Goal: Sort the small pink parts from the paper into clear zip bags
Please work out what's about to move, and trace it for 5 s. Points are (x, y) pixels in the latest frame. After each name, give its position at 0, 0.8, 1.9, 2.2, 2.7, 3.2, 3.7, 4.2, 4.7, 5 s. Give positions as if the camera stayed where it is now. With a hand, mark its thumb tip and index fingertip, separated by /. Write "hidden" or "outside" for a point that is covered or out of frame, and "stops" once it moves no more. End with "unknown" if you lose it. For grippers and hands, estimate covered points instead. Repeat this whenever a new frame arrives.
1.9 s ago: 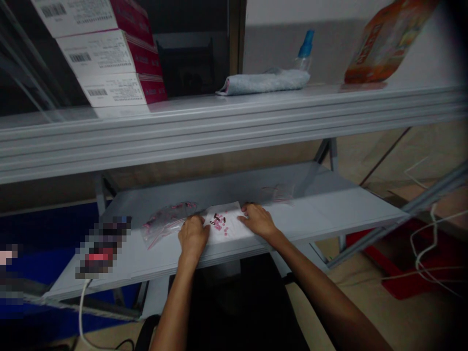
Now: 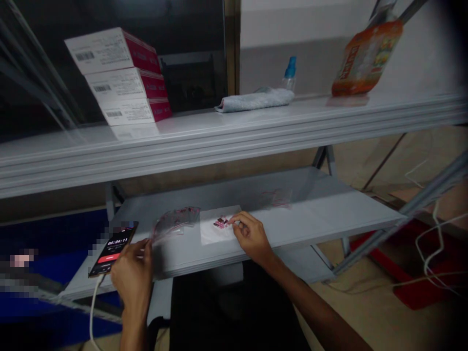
clear zip bag: (151, 244) (214, 243) (215, 253) (218, 253) (212, 235) (206, 213) (208, 211) (209, 209) stops
left hand: (155, 243)/(152, 244) (215, 250)/(213, 245) (211, 265)/(212, 276) (210, 261)/(209, 273) (214, 254)/(204, 227) (206, 228)/(193, 209) (205, 220)/(196, 205) (203, 219)/(196, 202) stops
right hand: (234, 228)/(228, 227) (221, 254)/(220, 263) (228, 249)/(227, 257) (228, 244)/(220, 250) (226, 230)/(223, 225) (218, 214)/(218, 203) (220, 210)/(218, 208) (221, 207)/(221, 212) (226, 200)/(223, 206) (231, 200)/(228, 203)

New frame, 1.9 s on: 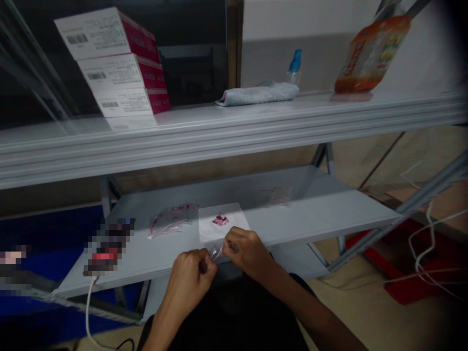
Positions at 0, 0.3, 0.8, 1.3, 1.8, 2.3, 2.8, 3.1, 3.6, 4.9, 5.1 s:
clear zip bag: (215, 251) (219, 251) (212, 232) (206, 210) (208, 208) (209, 206) (210, 204) (211, 203) (211, 201) (218, 204) (218, 203)
left hand: (210, 262)/(211, 274) (209, 259)/(209, 271) (214, 252)/(203, 225) (206, 225)/(193, 206) (204, 217)/(195, 202) (203, 216)/(195, 199) (202, 214)/(196, 197) (203, 214)/(198, 197) (204, 211)/(200, 193) (212, 213)/(210, 212) (211, 211)/(209, 209)
right hand: (228, 247)/(227, 255) (229, 241)/(220, 247) (226, 228)/(223, 222) (218, 211)/(217, 200) (220, 207)/(218, 206) (221, 204)/(220, 209) (226, 198)/(223, 203) (230, 197)/(228, 200) (224, 204)/(222, 202) (225, 208)/(226, 207) (226, 208)/(226, 207)

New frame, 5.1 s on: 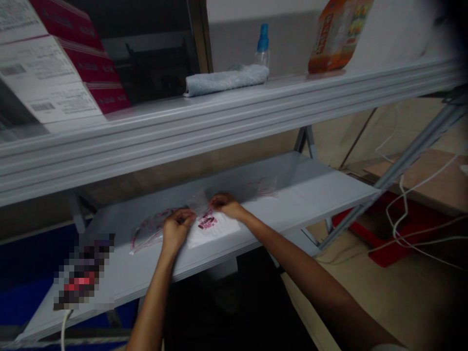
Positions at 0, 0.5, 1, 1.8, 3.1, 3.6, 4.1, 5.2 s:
clear zip bag: (200, 206) (213, 189) (254, 188) stops
clear zip bag: hidden hidden (138, 236) (191, 247) (193, 261) (196, 262) (204, 259) (198, 235)
left hand: (195, 215)/(193, 213) (160, 234)/(161, 223) (137, 236)/(134, 235) (191, 246)/(188, 245) (199, 265)/(208, 264) (201, 264)/(206, 274) (199, 270)/(200, 285) (201, 245)/(198, 230)
right hand: (211, 209)/(212, 207) (228, 196)/(227, 194) (262, 191)/(258, 191) (201, 258)/(197, 256) (201, 260)/(209, 273) (205, 266)/(208, 277) (220, 251)/(220, 257) (216, 222)/(215, 224)

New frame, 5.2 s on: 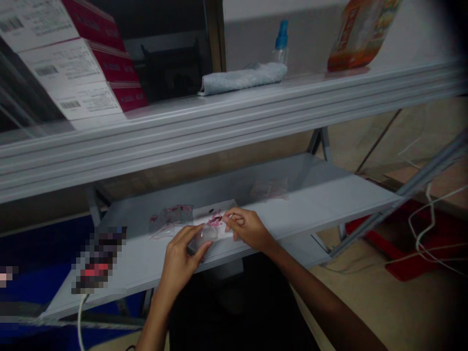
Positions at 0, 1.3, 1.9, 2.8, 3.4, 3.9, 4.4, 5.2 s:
clear zip bag: (208, 232) (205, 213) (203, 211) (201, 206) (251, 193) (255, 190) stops
clear zip bag: hidden hidden hidden hidden (155, 233) (203, 246) (208, 252) (208, 255)
left hand: (209, 242)/(207, 227) (206, 219)/(208, 212) (197, 214)/(208, 205) (167, 228)/(166, 216) (154, 231)/(150, 229) (207, 253)/(212, 244) (212, 262)/(216, 252) (198, 267)/(198, 280)
right hand: (225, 220)/(224, 222) (217, 207)/(211, 205) (214, 205)/(211, 212) (214, 206)/(214, 204) (253, 198)/(249, 196) (207, 245)/(207, 252) (210, 255)/(211, 259) (225, 254)/(226, 261)

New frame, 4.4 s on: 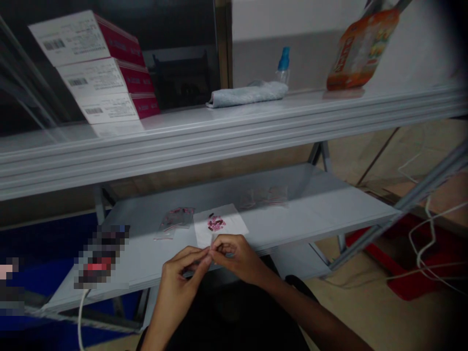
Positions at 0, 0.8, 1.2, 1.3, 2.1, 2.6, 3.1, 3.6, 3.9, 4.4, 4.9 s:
clear zip bag: (209, 253) (210, 255) (209, 255) (207, 254) (208, 226) (211, 222) (209, 221) (210, 218) (231, 200) (245, 203) (252, 197)
clear zip bag: hidden hidden hidden hidden hidden hidden hidden hidden hidden (167, 226) (183, 234)
left hand: (212, 261)/(217, 253) (198, 266)/(198, 278) (218, 272)/(210, 242) (213, 266)/(207, 244) (208, 232)/(210, 222) (209, 229)/(214, 219) (204, 229)/(210, 217) (214, 232)/(214, 206) (193, 234)/(193, 217) (171, 241)/(172, 236) (180, 246)/(182, 234)
right hand: (210, 255)/(212, 259) (225, 256)/(225, 263) (216, 252)/(217, 260) (215, 250)/(216, 257) (228, 219)/(226, 223) (228, 219)/(227, 224) (229, 220)/(227, 225) (217, 224)/(219, 206) (241, 203)/(244, 193) (240, 209)/(238, 203) (203, 240)/(200, 242)

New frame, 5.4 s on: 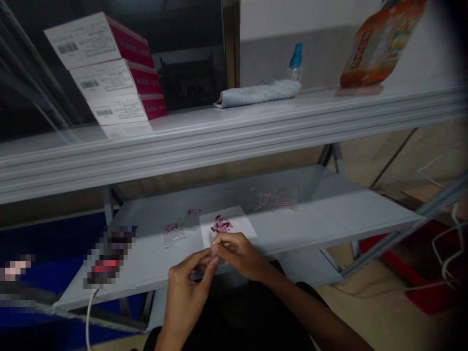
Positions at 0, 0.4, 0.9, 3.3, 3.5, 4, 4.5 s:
clear zip bag: (214, 253) (209, 258) (210, 254) (219, 219) (218, 218) (221, 218) (216, 221)
left hand: (216, 261)/(219, 252) (199, 259)/(201, 270) (222, 264)/(213, 240) (214, 231)/(216, 219) (216, 229)/(219, 211) (224, 227)/(226, 208) (208, 217)/(207, 214)
right hand: (214, 248)/(217, 258) (223, 258)/(227, 265) (223, 248)/(222, 257) (236, 219)/(237, 227) (234, 218)/(233, 222) (223, 220)/(225, 207) (224, 222)/(223, 212)

